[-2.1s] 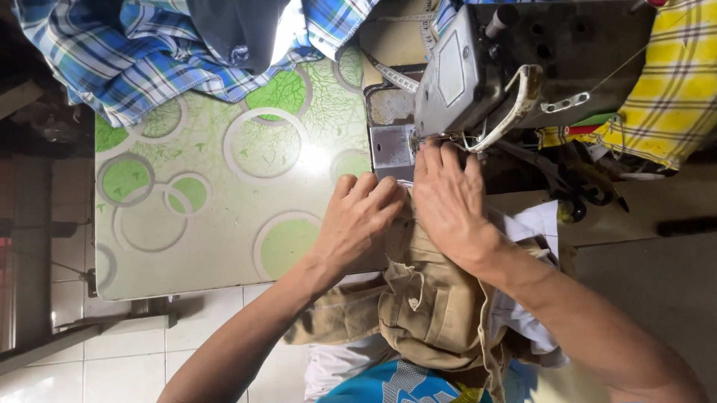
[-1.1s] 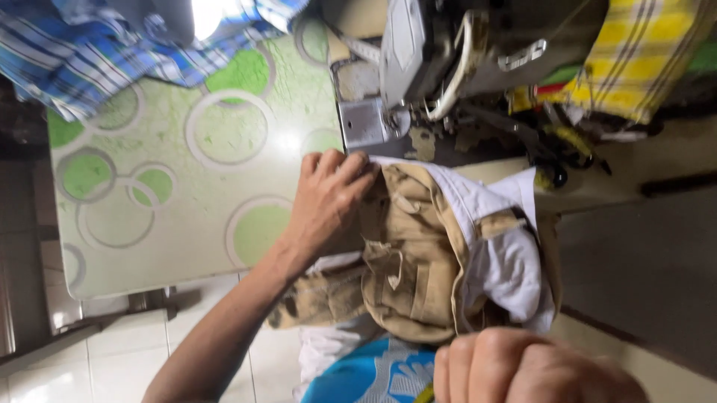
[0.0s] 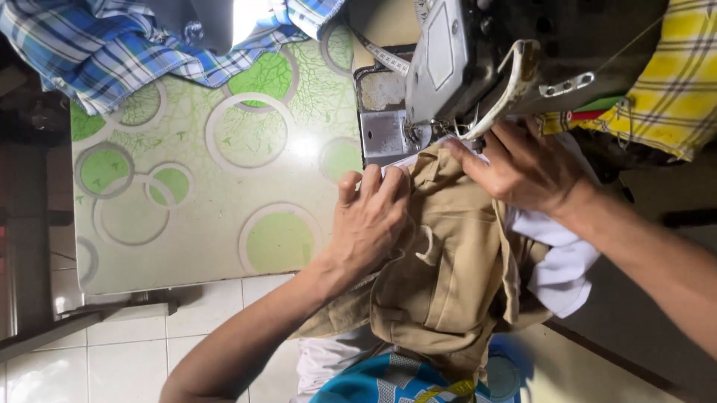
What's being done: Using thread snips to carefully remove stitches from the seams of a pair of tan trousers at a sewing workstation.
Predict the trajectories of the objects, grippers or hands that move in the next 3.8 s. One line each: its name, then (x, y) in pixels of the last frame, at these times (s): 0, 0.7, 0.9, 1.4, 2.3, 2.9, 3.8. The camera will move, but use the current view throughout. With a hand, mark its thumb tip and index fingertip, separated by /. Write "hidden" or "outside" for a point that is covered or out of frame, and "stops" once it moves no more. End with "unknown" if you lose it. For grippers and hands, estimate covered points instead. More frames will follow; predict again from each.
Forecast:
tan trousers with white pocket lining: (454, 252) (455, 250) (463, 259) (451, 268) (455, 254) (467, 245) (474, 245)
left hand: (393, 196)/(402, 182) (392, 181)/(399, 165) (407, 196)/(405, 175) (396, 191)/(404, 182) (423, 111)/(429, 103) (414, 92)/(428, 93) (435, 105)/(436, 93)
right hand: (472, 148)/(459, 139) (465, 147)/(477, 141) (407, 223)/(399, 207) (421, 182)/(410, 159) (433, 178)/(414, 156) (439, 157)/(415, 146) (427, 181)/(401, 151)

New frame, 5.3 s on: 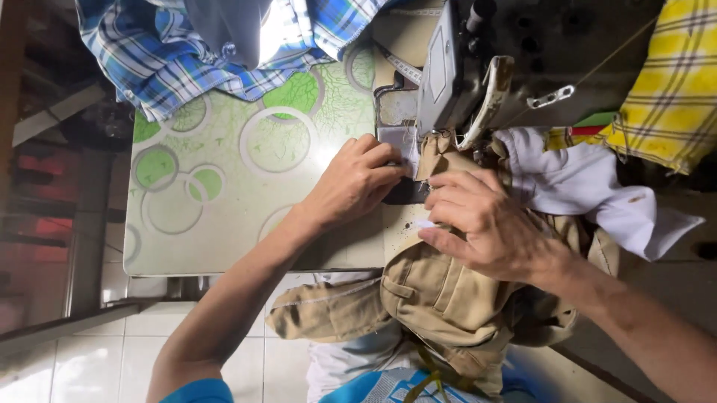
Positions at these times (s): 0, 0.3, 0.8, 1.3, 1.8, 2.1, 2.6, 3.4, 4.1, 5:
left hand: (398, 177)/(404, 171) (407, 180)/(405, 176) (409, 175)/(411, 174) (405, 175)/(419, 169) (402, 177)/(421, 167) (404, 175)/(424, 166) (404, 179)/(424, 169) (399, 185)/(425, 172) (410, 171)/(412, 170) (419, 160)/(409, 163)
right hand: (426, 231)/(438, 227) (437, 208)/(419, 184) (434, 190)/(423, 175) (436, 192)/(421, 165) (439, 197)/(425, 168) (440, 195)/(427, 166) (440, 194)/(425, 166) (452, 188)/(434, 166) (452, 190)/(430, 178) (453, 189)/(426, 175)

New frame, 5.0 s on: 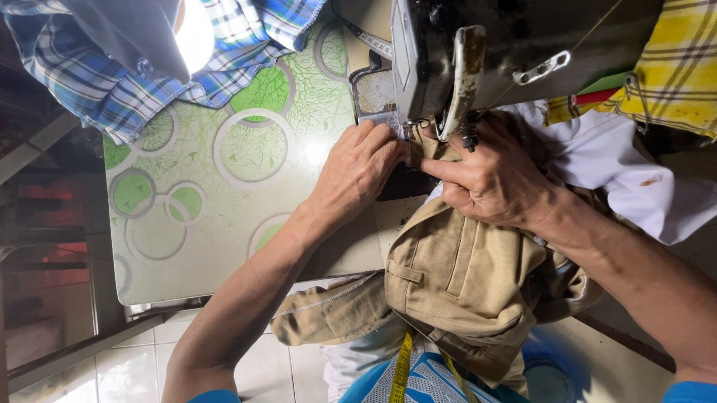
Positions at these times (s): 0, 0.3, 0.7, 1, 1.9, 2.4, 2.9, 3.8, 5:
tan trousers with white pocket lining: (470, 257) (469, 257) (472, 259) (475, 259) (474, 257) (470, 255) (469, 252) (465, 257) (489, 268)
left hand: (407, 150)/(397, 153) (408, 151)/(397, 156) (393, 168)/(403, 165) (384, 174)/(412, 158) (379, 171)/(408, 148) (385, 165)/(406, 151) (378, 163)/(406, 144) (409, 185)/(413, 153) (542, 214)/(529, 159)
right hand: (450, 175)/(418, 163) (452, 177)/(422, 165) (448, 177)/(413, 160) (450, 175)/(417, 158) (450, 167)/(418, 144) (444, 165)/(413, 147) (441, 163)/(415, 144) (467, 199)/(455, 186) unknown

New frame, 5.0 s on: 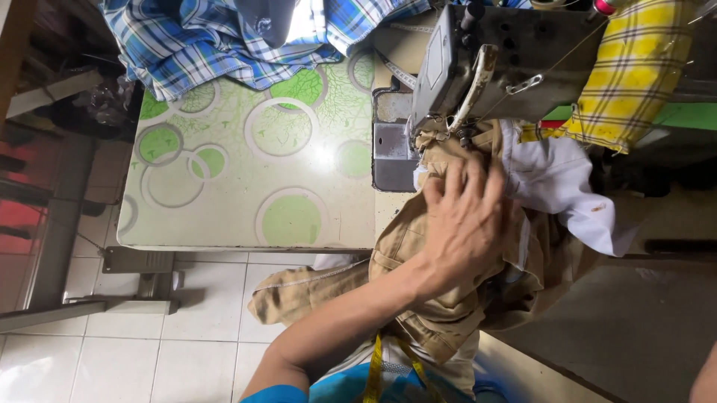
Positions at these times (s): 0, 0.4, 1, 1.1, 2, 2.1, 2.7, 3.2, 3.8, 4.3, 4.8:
tan trousers with white pocket lining: (459, 246) (465, 236) (447, 271) (438, 286) (367, 326) (369, 329) (371, 321) (368, 319) (371, 312) stops
scissors with yellow-wrapped black handles: hidden hidden (573, 162) (573, 162) (530, 131) (529, 126) (467, 196) (456, 219) (465, 221) (471, 232) (448, 225)
left hand: (504, 206)/(499, 162) (520, 249)/(519, 216) (442, 321)/(447, 315) (423, 343)/(410, 338) (409, 232)/(375, 246) (429, 235)/(382, 234) (407, 251)/(377, 239) (410, 278)/(384, 244) (384, 212)/(376, 214) (383, 235)/(374, 206) (380, 235)/(374, 204)

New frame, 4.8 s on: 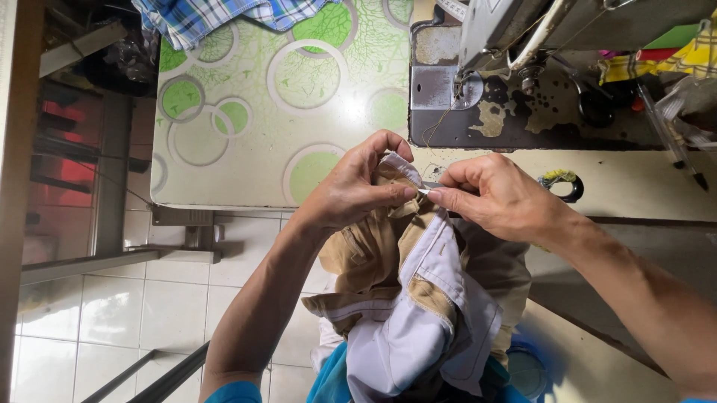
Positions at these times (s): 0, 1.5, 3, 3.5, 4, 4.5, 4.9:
tan trousers with white pocket lining: (403, 280) (403, 294) (395, 295) (388, 293) stops
scissors with yellow-wrapped black handles: (502, 188) (483, 197) (456, 223) (537, 173) (576, 137) (567, 132) (514, 199)
left hand: (419, 199)/(413, 163) (378, 233)/(393, 192) (380, 182)/(391, 175) (365, 187)/(381, 177) (384, 199)/(384, 195) (359, 187)/(372, 181) (362, 185)/(378, 177)
right hand: (432, 195)/(442, 211) (432, 198)/(412, 171) (396, 198)/(403, 214) (475, 140)/(474, 142) (408, 183)/(415, 181) (527, 141)/(541, 118) (460, 180)/(470, 189)

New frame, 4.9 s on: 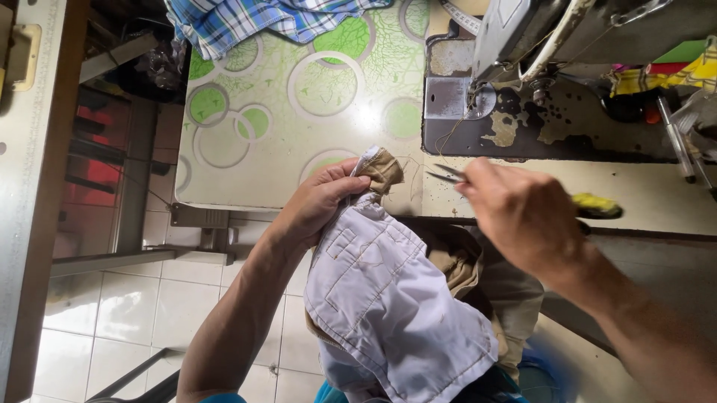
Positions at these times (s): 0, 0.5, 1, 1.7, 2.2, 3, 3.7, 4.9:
tan trousers with white pocket lining: (392, 285) (384, 293) (410, 299) (477, 276) (457, 278) (460, 273) (465, 279) (465, 280)
scissors with yellow-wrapped black handles: (515, 196) (559, 156) (554, 141) stops
left hand: (370, 182)/(386, 175) (337, 206)/(349, 159) (403, 176)/(413, 132) (404, 225)/(416, 225) (434, 205)/(442, 207) (430, 235)/(432, 231) (456, 243)/(454, 236) (464, 240)/(464, 222)
right hand: (464, 178)/(474, 188) (491, 135)/(519, 142) (425, 219)/(436, 174) (568, 224)/(556, 189) (452, 223)/(465, 227) (478, 230)/(483, 230) (470, 229)/(474, 243) (474, 230)/(474, 234)

